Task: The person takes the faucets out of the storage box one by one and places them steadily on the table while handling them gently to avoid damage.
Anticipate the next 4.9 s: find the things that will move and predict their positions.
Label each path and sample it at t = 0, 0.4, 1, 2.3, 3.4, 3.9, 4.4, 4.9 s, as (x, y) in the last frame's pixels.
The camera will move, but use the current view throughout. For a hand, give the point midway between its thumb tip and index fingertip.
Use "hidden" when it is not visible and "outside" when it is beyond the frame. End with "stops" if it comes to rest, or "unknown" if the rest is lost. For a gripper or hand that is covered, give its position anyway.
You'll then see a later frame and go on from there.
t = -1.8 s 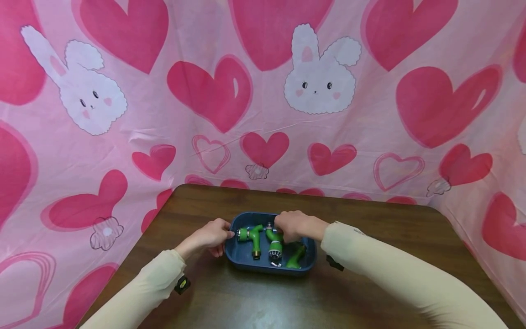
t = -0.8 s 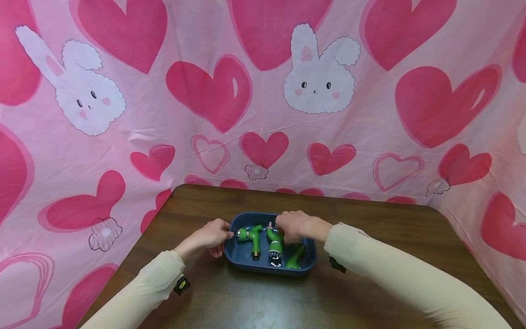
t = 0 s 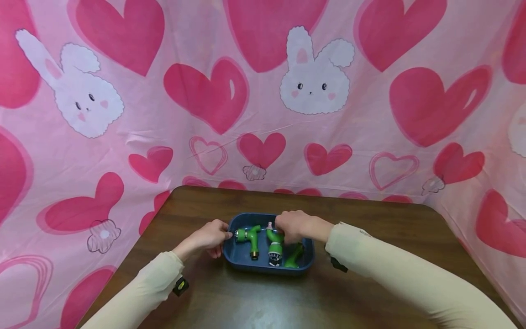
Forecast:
green faucet with chrome head: (275, 239) (275, 241) (277, 241) (282, 240) (287, 237) (291, 237) (293, 237) (297, 236)
right hand: (283, 244) (284, 244) (286, 245) (290, 245) (297, 244) (301, 243) (302, 244) (307, 244)

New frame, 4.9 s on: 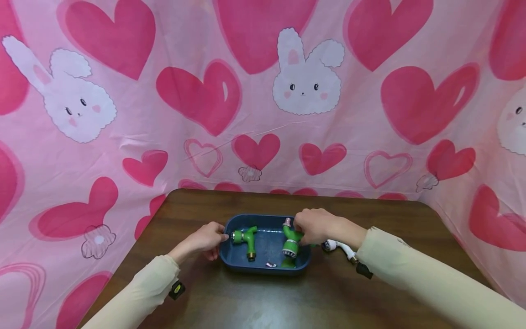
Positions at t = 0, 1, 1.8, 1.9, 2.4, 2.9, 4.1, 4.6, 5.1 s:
green faucet with chrome head: (293, 236) (297, 235) (302, 231) (302, 231) (306, 230) (311, 230) (319, 237) (322, 236) (325, 238)
right hand: (303, 243) (307, 243) (311, 239) (311, 240) (314, 239) (318, 240) (324, 246) (329, 246) (331, 248)

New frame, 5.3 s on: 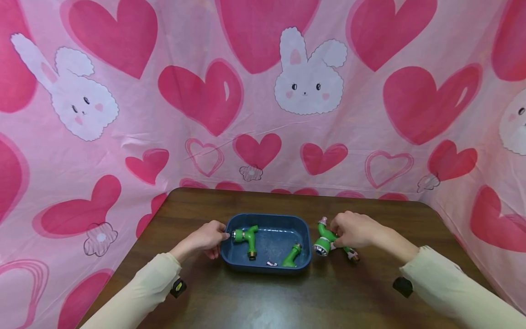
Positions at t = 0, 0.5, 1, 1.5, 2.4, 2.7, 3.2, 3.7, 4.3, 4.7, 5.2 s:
green faucet with chrome head: (329, 236) (332, 237) (338, 239) (343, 241) (348, 241) (350, 242) (355, 244) (361, 245) (366, 245) (369, 244) (373, 244)
right hand: (333, 246) (336, 247) (344, 250) (349, 252) (354, 252) (355, 252) (359, 256) (367, 258) (372, 257) (375, 255) (379, 254)

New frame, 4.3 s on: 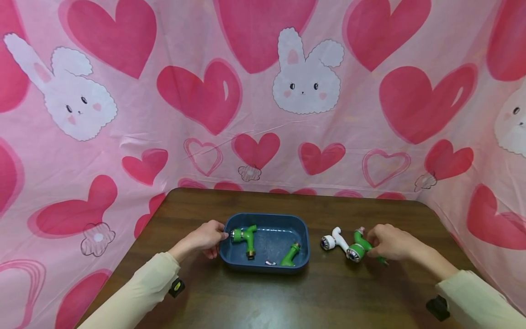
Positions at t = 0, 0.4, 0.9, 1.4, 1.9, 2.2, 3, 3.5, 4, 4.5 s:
green faucet with chrome head: (364, 244) (367, 243) (371, 242) stops
right hand: (370, 255) (372, 254) (377, 253) (381, 252) (383, 251) (382, 249) (383, 251) (381, 250) stops

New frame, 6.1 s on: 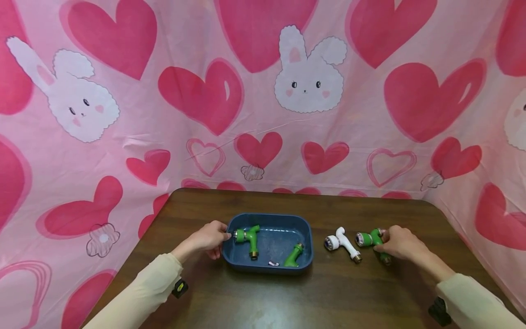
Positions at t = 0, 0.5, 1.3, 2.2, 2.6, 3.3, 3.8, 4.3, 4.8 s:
right hand: (382, 251) (381, 247) (381, 244) (374, 237) (371, 237) (369, 230) (365, 228) (359, 225) (352, 223)

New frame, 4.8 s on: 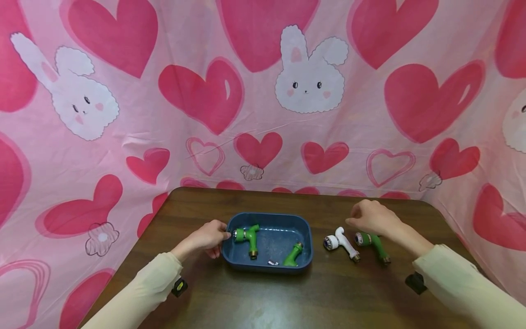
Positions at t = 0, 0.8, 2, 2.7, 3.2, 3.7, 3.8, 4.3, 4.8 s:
right hand: (351, 223) (342, 220) (331, 216) (324, 213) (320, 211) (315, 212) (314, 212) (309, 212) (305, 212)

